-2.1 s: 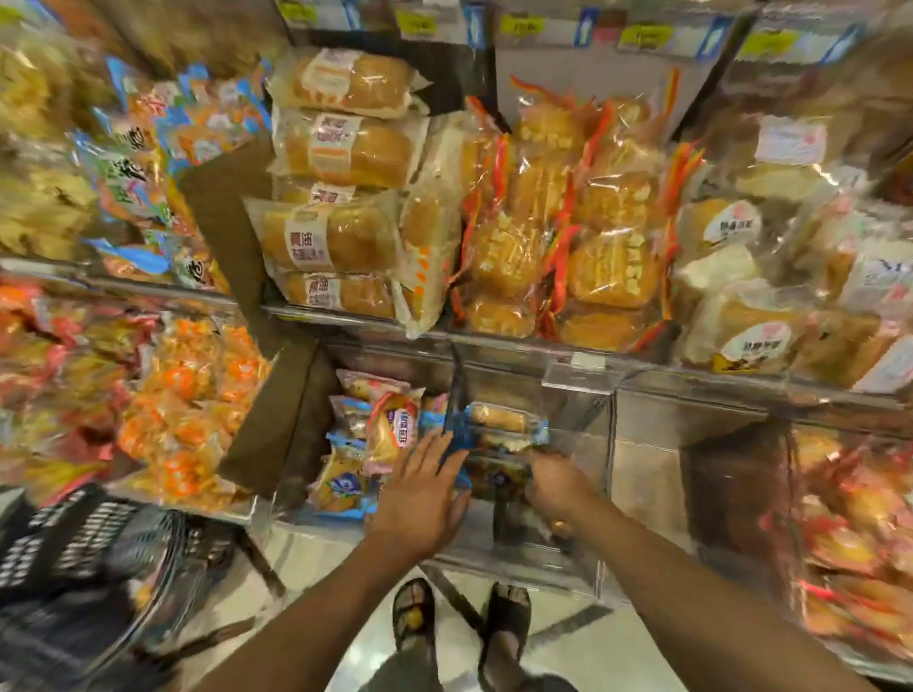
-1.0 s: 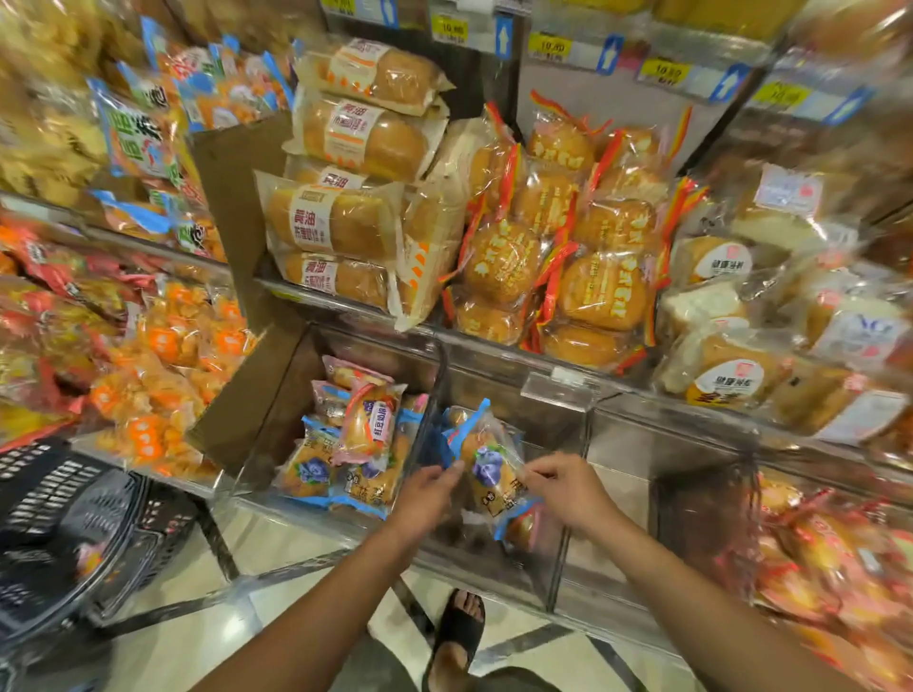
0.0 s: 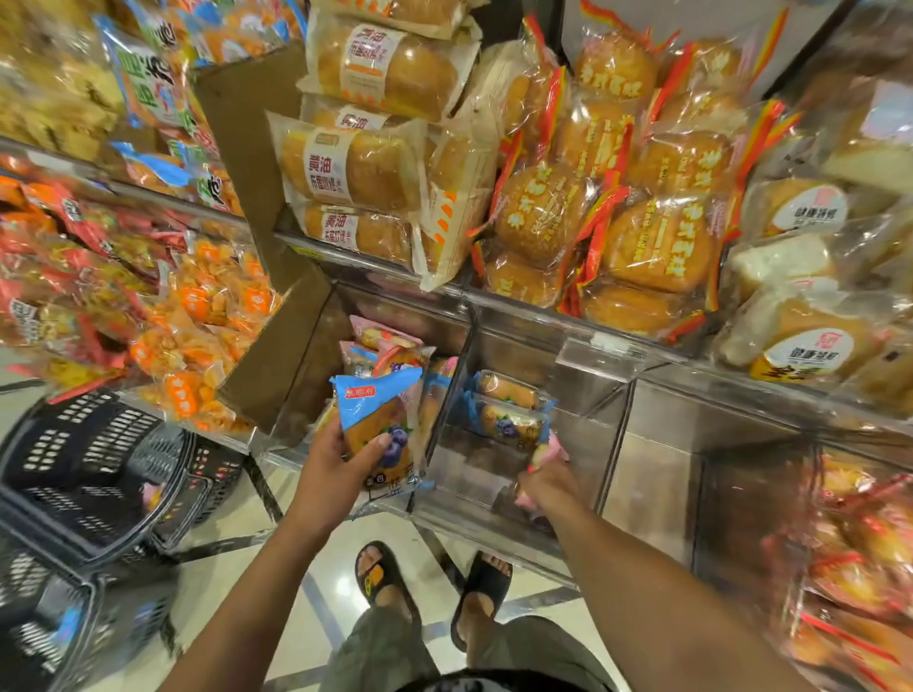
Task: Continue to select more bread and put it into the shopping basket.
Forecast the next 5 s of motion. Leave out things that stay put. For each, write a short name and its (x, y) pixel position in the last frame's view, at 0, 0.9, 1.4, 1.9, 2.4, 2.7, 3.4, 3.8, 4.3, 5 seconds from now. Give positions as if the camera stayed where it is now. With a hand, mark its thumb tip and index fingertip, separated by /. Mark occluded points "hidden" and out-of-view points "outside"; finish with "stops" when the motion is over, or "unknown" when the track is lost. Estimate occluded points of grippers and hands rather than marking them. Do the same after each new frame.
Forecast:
blue blueberry bread packet: (381, 428) (365, 441) (295, 499) outside outside outside outside outside (89, 611) (40, 618)
pink red-bean bread packet: (542, 471) (525, 473) (461, 452) (126, 640) outside outside outside outside (54, 526) (117, 471)
left hand: (385, 439)/(381, 418) (368, 441)/(365, 426) (285, 472)/(303, 459) outside/(10, 684) outside outside outside outside (104, 609)/(91, 615) (31, 528)/(21, 514)
right hand: (524, 479)/(537, 475) (511, 471)/(522, 481) (456, 477)/(451, 460) (60, 646)/(136, 588) outside outside outside outside (32, 529)/(51, 519) (103, 483)/(113, 476)

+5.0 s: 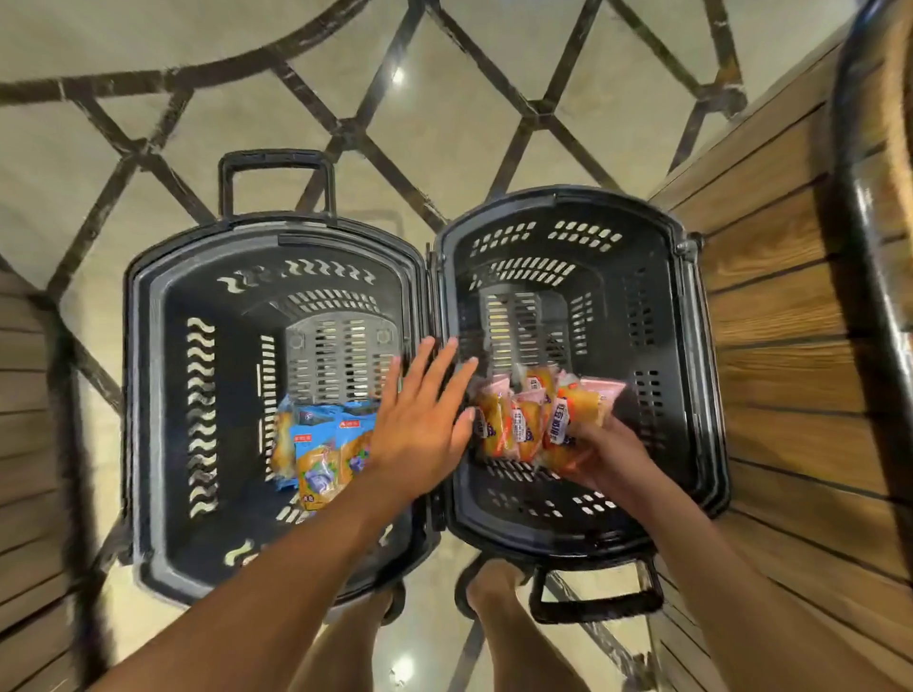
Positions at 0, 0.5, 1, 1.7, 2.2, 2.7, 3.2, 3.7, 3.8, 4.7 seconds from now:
left hand: (465, 407)/(465, 359) (467, 415)/(467, 376) (484, 418)/(470, 378) unknown
right hand: (562, 429)/(562, 412) (557, 437)/(567, 415) (588, 454)/(585, 448) unknown

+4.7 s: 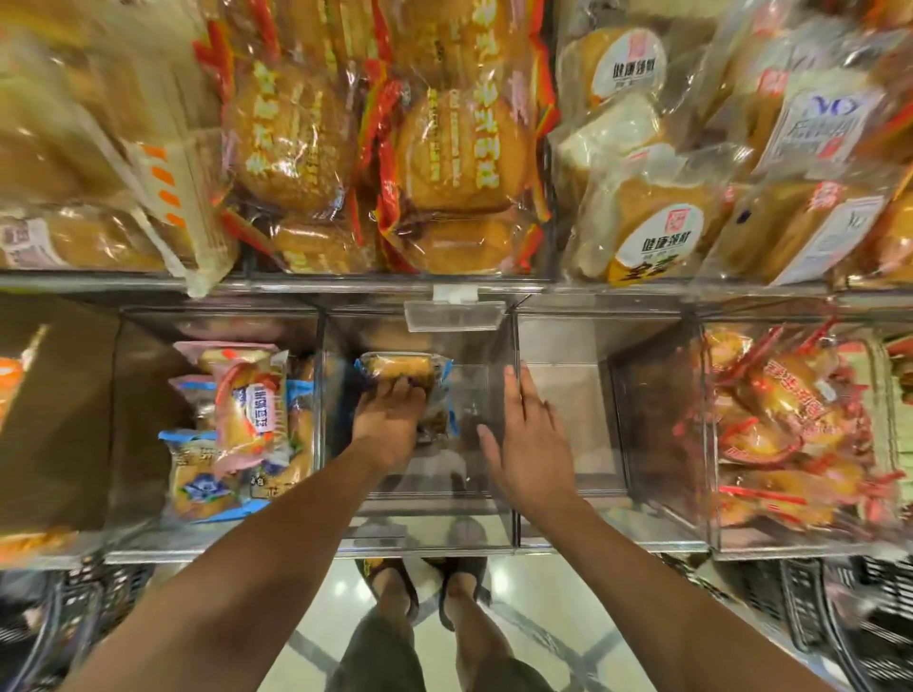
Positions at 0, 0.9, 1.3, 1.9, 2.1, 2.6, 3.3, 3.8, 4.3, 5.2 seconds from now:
blue blueberry bread packet: (425, 421) (303, 449) (278, 472) (271, 487) (267, 491) (140, 615) outside outside outside outside
blue blueberry bread packet: (402, 368) (402, 368) (392, 386) (391, 383) (398, 393) (294, 493) outside outside outside outside
left hand: (413, 427)/(416, 396) (273, 435)/(273, 416) (244, 462)/(248, 447) (240, 473)/(242, 458) (238, 483)/(243, 463) (81, 643)/(104, 592) outside outside outside outside
right hand: (484, 425)/(517, 366) (419, 396)/(407, 364) (409, 388)/(404, 371) (400, 397)/(407, 375) (399, 401)/(413, 389) (303, 501)/(290, 495) outside outside outside outside

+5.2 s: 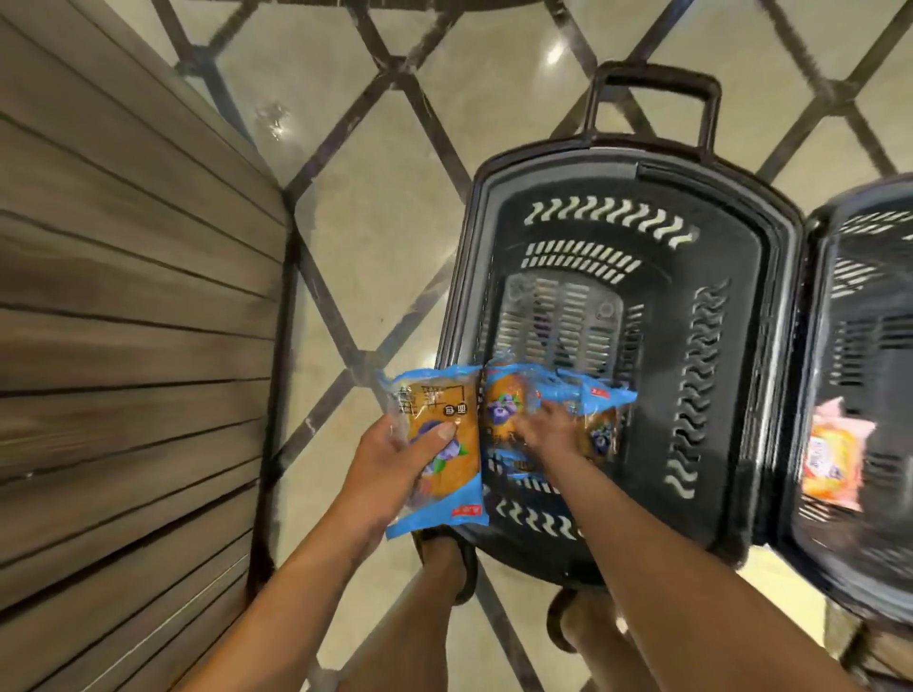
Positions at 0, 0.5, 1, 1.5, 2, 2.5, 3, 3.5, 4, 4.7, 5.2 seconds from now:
blue blueberry bread packet: (437, 449) (535, 445) (558, 436) stops
left hand: (447, 427)/(448, 420) (556, 426)/(541, 402) (490, 403)/(478, 339) (501, 425)/(489, 340) unknown
right hand: (513, 418)/(530, 409) (553, 470)/(549, 434) (568, 449)/(577, 437) (624, 472)/(633, 454) unknown

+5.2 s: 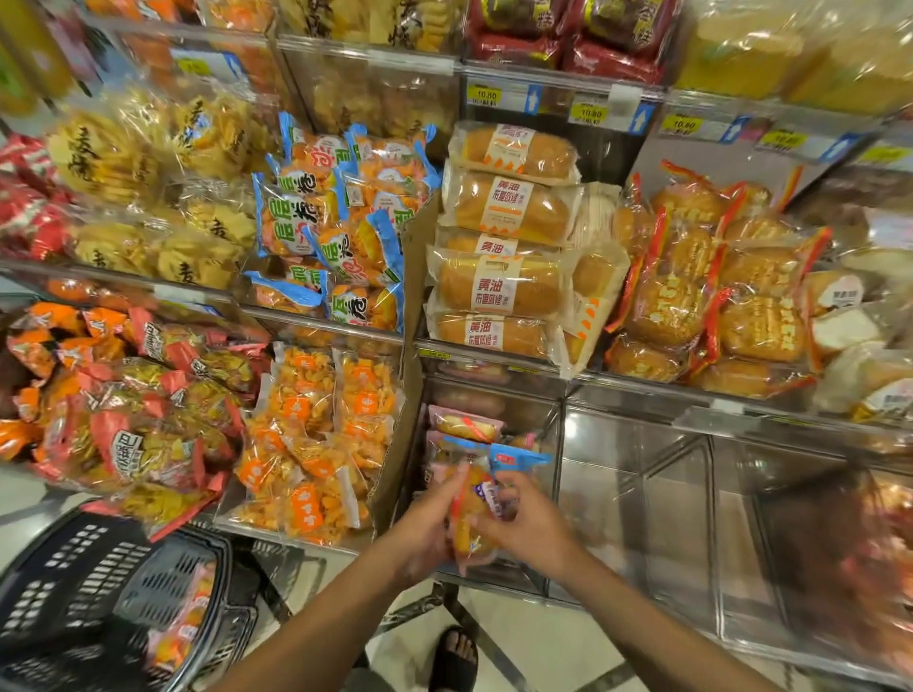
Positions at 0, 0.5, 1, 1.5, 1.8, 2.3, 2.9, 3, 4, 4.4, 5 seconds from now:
pink red-bean bread packet: (474, 517) (434, 543) (408, 572) (356, 644) outside outside outside outside outside outside outside
blue blueberry bread packet: (463, 508) (463, 508) (443, 496) (446, 519) (362, 576) outside outside outside outside outside outside
left hand: (470, 467)/(494, 488) (450, 534)/(447, 514) (425, 570)/(420, 543) (377, 643)/(371, 601) outside outside outside outside outside outside outside
right hand: (470, 522)/(486, 483) (499, 480)/(494, 454) (450, 521)/(464, 503) (441, 538)/(449, 500) (331, 609)/(352, 541) outside outside outside outside outside outside

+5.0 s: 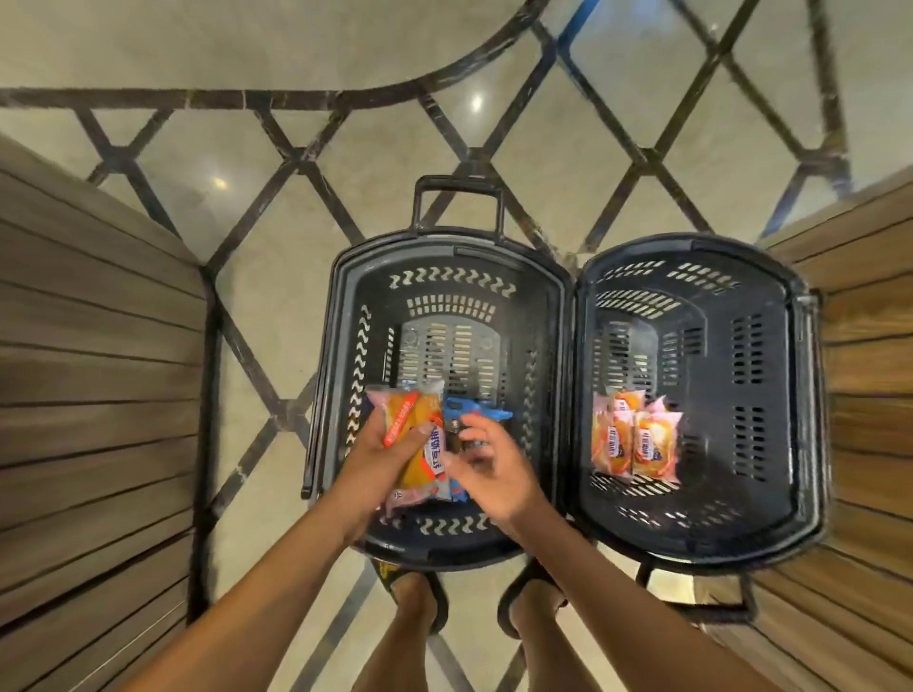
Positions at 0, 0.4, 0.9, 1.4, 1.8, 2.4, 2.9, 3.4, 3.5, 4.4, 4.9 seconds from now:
pink red-bean bread packet: (414, 445) (603, 432) (650, 442) (639, 446) (645, 454) (645, 454) (645, 454) hidden hidden hidden hidden
left hand: (427, 425)/(425, 407) (609, 399)/(611, 403) (604, 427)/(596, 386) (596, 429)/(591, 388) (697, 414)/(670, 358) unknown
right hand: (438, 458)/(457, 423) (590, 452)/(620, 410) (641, 444)/(667, 429) (636, 454)/(657, 444) (777, 437)/(787, 406) unknown

